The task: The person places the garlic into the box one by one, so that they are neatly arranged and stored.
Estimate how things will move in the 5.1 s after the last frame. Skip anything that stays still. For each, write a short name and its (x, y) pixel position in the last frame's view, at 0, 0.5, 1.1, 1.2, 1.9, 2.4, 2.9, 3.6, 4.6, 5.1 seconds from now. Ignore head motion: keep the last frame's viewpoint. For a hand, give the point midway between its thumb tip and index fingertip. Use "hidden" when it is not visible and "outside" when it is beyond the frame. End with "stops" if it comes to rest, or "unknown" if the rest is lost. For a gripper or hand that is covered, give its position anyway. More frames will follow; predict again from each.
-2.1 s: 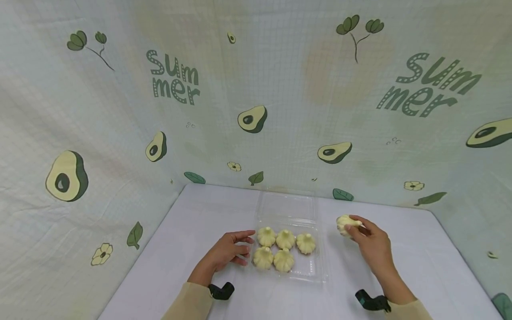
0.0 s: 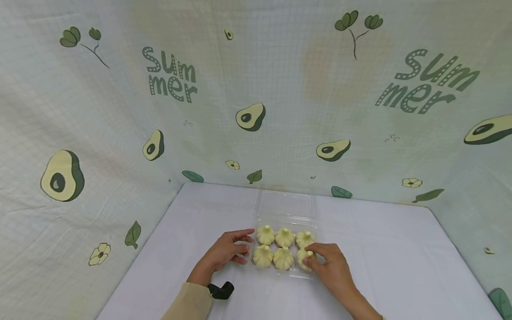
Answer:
right hand: (306, 258) (305, 262) (306, 262) (305, 261) (321, 243) (327, 238) (325, 235) (323, 227) stops

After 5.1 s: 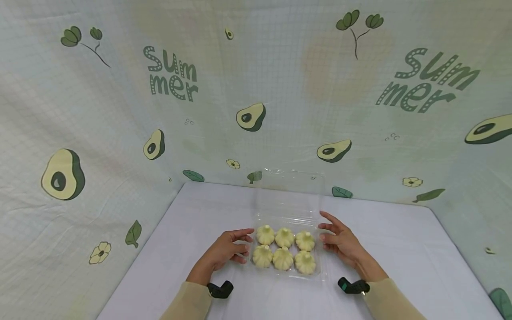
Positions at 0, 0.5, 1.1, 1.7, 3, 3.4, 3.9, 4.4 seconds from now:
left hand: (253, 242) (253, 242) (251, 242) (251, 241) (250, 238) (250, 239) (247, 242) (248, 252)
right hand: (324, 227) (323, 231) (325, 230) (326, 238) (324, 260) (326, 260) stops

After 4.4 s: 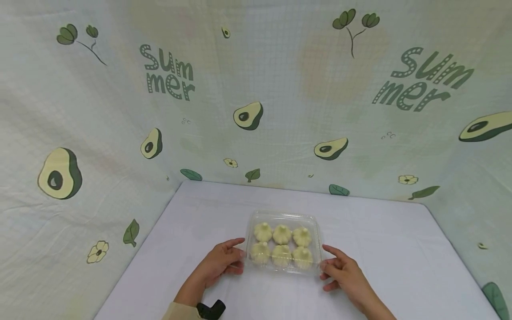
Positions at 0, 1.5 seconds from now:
left hand: (245, 250) (249, 269)
right hand: (325, 260) (321, 279)

